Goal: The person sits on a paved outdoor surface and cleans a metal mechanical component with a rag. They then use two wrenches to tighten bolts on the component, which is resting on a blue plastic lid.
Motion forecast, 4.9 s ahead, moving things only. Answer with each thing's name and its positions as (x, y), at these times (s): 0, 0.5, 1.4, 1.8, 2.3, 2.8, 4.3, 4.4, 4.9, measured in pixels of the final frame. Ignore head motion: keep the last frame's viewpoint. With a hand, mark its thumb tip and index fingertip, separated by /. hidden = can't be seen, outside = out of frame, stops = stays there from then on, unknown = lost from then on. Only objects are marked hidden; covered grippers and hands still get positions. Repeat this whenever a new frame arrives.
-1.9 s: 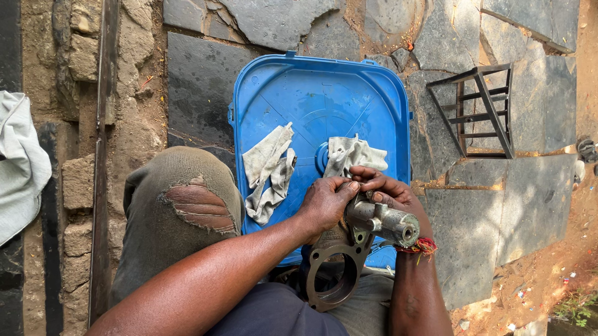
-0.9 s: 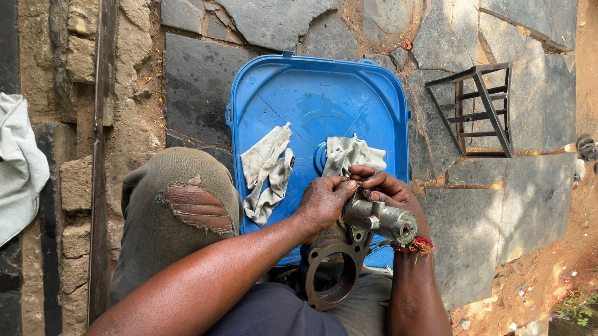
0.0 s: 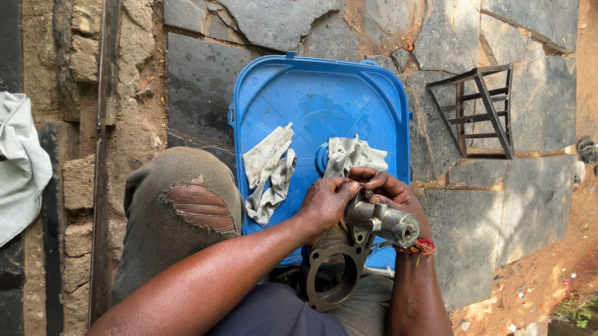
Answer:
metal cylinder component with ring flange: (355, 239) (354, 239) (355, 238) (355, 239) (355, 239) (353, 239) (353, 224) (353, 227) (352, 233)
left hand: (357, 186)/(357, 191) (354, 185)/(356, 190) (354, 185)/(356, 189) (355, 185)/(356, 188) (355, 185)/(356, 191) (354, 185)/(356, 189) (361, 159)/(371, 164) (359, 163)/(368, 163) (359, 178)/(366, 172)
right hand: (372, 197)/(366, 186) (372, 194)/(367, 185) (372, 191)/(366, 182) (372, 194)/(366, 184) (370, 193)/(364, 185) (369, 196)/(361, 187) (385, 207)/(367, 179) (384, 207)/(363, 183) (393, 218)/(370, 193)

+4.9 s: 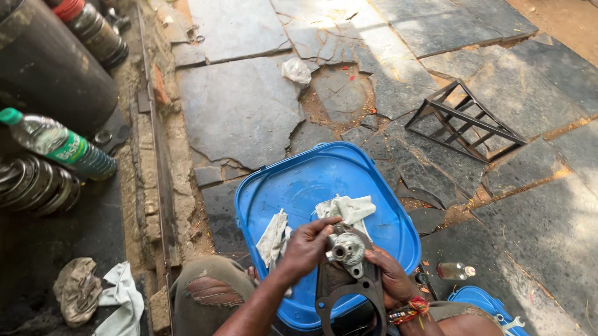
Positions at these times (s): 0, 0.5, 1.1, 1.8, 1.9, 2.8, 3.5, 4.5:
metal cylinder component with ring flange: (348, 278) (340, 276) (341, 278) (339, 275) (338, 275) (335, 281) (339, 274) (335, 275)
left hand: (330, 231)/(339, 222) (331, 228)/(336, 222) (328, 224)/(336, 224) (329, 228)/(335, 223) (329, 226)/(335, 225) (325, 225)/(333, 222) (330, 216)/(338, 219) (327, 219)/(333, 217)
right hand: (367, 248)/(345, 237) (357, 248)/(339, 237) (360, 251)/(340, 239) (359, 254)/(339, 241) (358, 256)/(339, 241) (353, 256)/(334, 235) (357, 256)/(341, 240) (352, 248)/(332, 237)

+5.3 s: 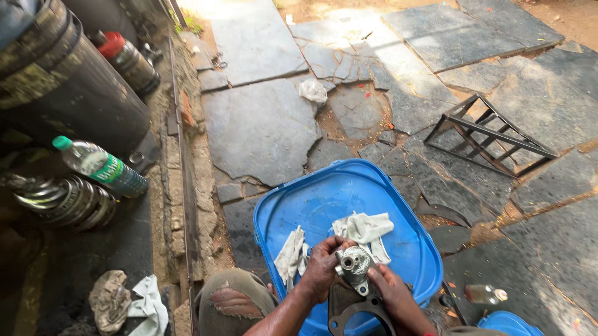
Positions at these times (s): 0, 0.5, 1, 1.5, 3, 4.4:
metal cylinder component with ring flange: (356, 292) (354, 286) (357, 287) (358, 291) (357, 307) (346, 312)
left hand: (349, 245)/(353, 245) (347, 245)/(349, 243) (347, 240)/(351, 249) (349, 243)/(355, 251) (340, 257)/(350, 253) (360, 290)/(339, 256)
right hand: (369, 271)/(361, 268) (359, 290)/(369, 257) (374, 273)/(369, 260) (374, 279)/(368, 264) (366, 296)/(366, 271) (370, 292)/(359, 263)

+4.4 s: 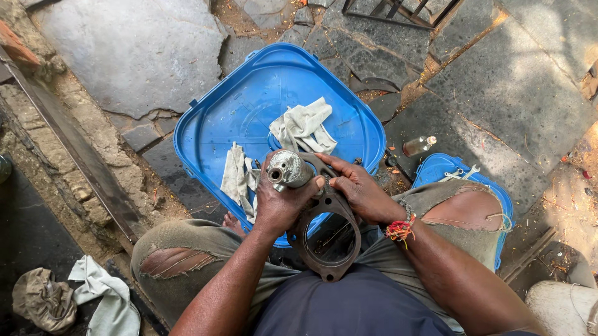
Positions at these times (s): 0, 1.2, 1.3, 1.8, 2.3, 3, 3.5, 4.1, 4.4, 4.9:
metal cylinder component with ring flange: (313, 207) (316, 207) (315, 209) (303, 208) (292, 192) (296, 171) (296, 169) (295, 174) stops
small dark bolt: hidden hidden hidden hidden (329, 151) (325, 133) (322, 142) hidden hidden hidden
left hand: (322, 183)/(292, 156) (324, 184)/(296, 154) (321, 184)/(295, 155) (307, 186)/(280, 158) (293, 173)/(280, 162) (295, 157)/(264, 140) stops
right hand: (332, 182)/(315, 157) (332, 175)/(316, 154) (331, 168)/(315, 155) (348, 156)/(341, 144) (329, 156)/(328, 151) (333, 140)/(323, 135) (327, 145)/(321, 137) (319, 141)/(319, 151) (321, 142)/(319, 158) (319, 144)/(326, 149)

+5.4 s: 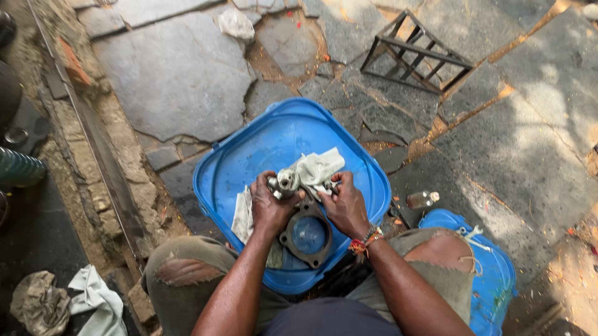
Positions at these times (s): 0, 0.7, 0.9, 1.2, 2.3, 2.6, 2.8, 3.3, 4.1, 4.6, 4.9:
right hand: (321, 191)/(335, 181) (319, 189)/(330, 183) (320, 188)/(327, 185) (322, 186)/(329, 187) (318, 187)/(321, 197) (316, 187)/(324, 196) (314, 193)/(324, 188) (316, 189)/(321, 190) (315, 196)/(323, 190) (311, 191)/(316, 189) (312, 191)/(318, 190)

